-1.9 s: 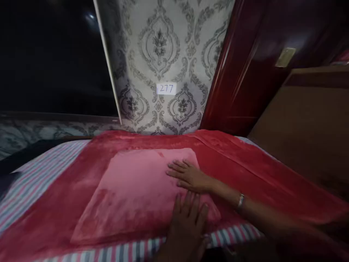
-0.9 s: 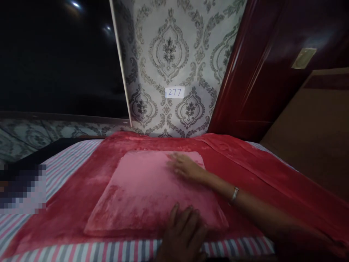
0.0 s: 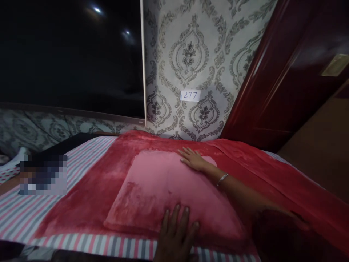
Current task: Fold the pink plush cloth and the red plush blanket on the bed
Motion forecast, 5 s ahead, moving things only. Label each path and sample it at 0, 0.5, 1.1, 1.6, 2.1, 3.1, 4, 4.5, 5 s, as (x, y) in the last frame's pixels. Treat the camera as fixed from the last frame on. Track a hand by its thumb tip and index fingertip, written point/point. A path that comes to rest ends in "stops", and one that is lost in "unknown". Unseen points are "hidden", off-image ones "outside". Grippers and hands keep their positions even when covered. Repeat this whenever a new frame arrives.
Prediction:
left hand: (199, 250)/(196, 225) (166, 232)/(169, 214) (163, 235)/(165, 215) (140, 231)/(144, 213) (142, 229)/(144, 212) (199, 188)/(203, 174) (202, 156)/(202, 155) (200, 151)/(200, 152) (190, 176)/(199, 167)
right hand: (179, 160)/(178, 151) (157, 180)/(150, 169) (162, 158)/(162, 151) (137, 175)/(133, 167) (147, 152)/(146, 148) (178, 236)/(169, 205) (198, 230)/(193, 201) (203, 226)/(194, 197) (183, 234)/(171, 207)

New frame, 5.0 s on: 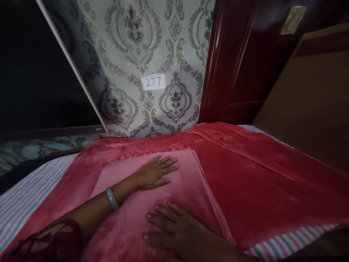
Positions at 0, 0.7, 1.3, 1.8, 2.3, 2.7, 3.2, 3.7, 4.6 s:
pink plush cloth: (153, 196) (153, 196) (153, 196) (153, 196) (153, 196) (157, 198) (159, 201) (158, 204) (150, 208)
left hand: (170, 182)/(179, 168) (153, 164)/(159, 155) (140, 171)/(144, 159) (130, 177)/(133, 163) outside/(101, 244) outside/(102, 243) outside/(98, 241) outside/(87, 242) outside/(87, 241)
right hand: outside/(145, 240) outside/(135, 234) outside outside/(109, 257) (215, 252)/(198, 230) (222, 238)/(203, 224) (223, 237)/(207, 221) (222, 226)/(211, 214) (233, 240)/(207, 222)

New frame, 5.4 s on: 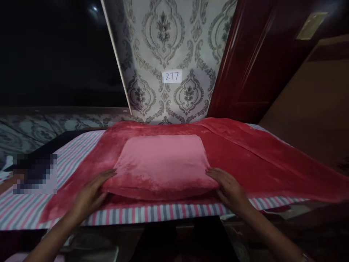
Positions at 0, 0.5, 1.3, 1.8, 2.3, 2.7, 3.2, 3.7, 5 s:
pink plush cloth: (162, 163) (164, 151) (168, 162) (171, 160) stops
right hand: (218, 183)/(206, 172) (239, 92)/(238, 88) (189, 135)/(189, 127) (170, 150)/(165, 142) (181, 199)/(166, 180) (186, 165)/(175, 157) (177, 148)/(172, 140) (187, 133)/(186, 129) (191, 149)/(189, 142)

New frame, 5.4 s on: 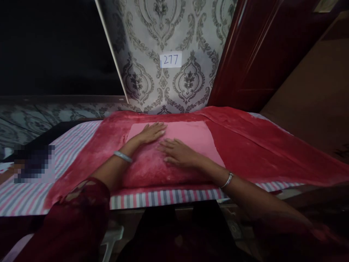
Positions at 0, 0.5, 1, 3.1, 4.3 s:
pink plush cloth: (171, 151) (171, 151) (171, 151) (170, 135) (174, 144)
left hand: (162, 133)/(164, 127) (165, 138)/(167, 131) (156, 133)/(158, 127) (123, 150)/(124, 149) (137, 167)/(147, 154)
right hand: (164, 159)/(158, 147) (181, 206)/(166, 185) (147, 172)/(140, 156) (224, 149)/(219, 142) (220, 169)/(202, 156)

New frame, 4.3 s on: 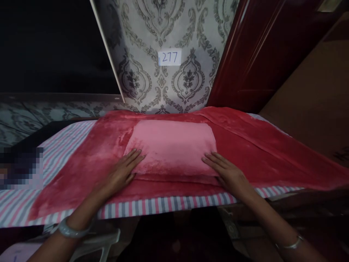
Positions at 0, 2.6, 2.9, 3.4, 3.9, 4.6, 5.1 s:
pink plush cloth: (172, 148) (171, 150) (170, 150) (169, 150) (173, 151) (170, 147) (164, 148)
left hand: (133, 172)/(144, 158) (124, 162)/(121, 161) (122, 155)/(121, 157) unknown
right hand: (220, 174)/(202, 160) (224, 171)/(229, 177) (219, 166)/(221, 171) (201, 125)/(205, 129) (204, 128)/(206, 125) (197, 163)/(196, 151) (213, 152)/(214, 146)

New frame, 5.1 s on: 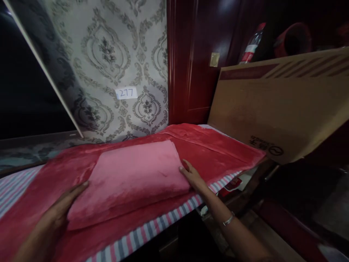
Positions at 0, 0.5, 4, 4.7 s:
pink plush cloth: (135, 176) (135, 165) (145, 177) (138, 147)
right hand: (179, 166)/(181, 160) (176, 153)/(176, 140) (165, 160)/(167, 154) (159, 131)/(160, 126)

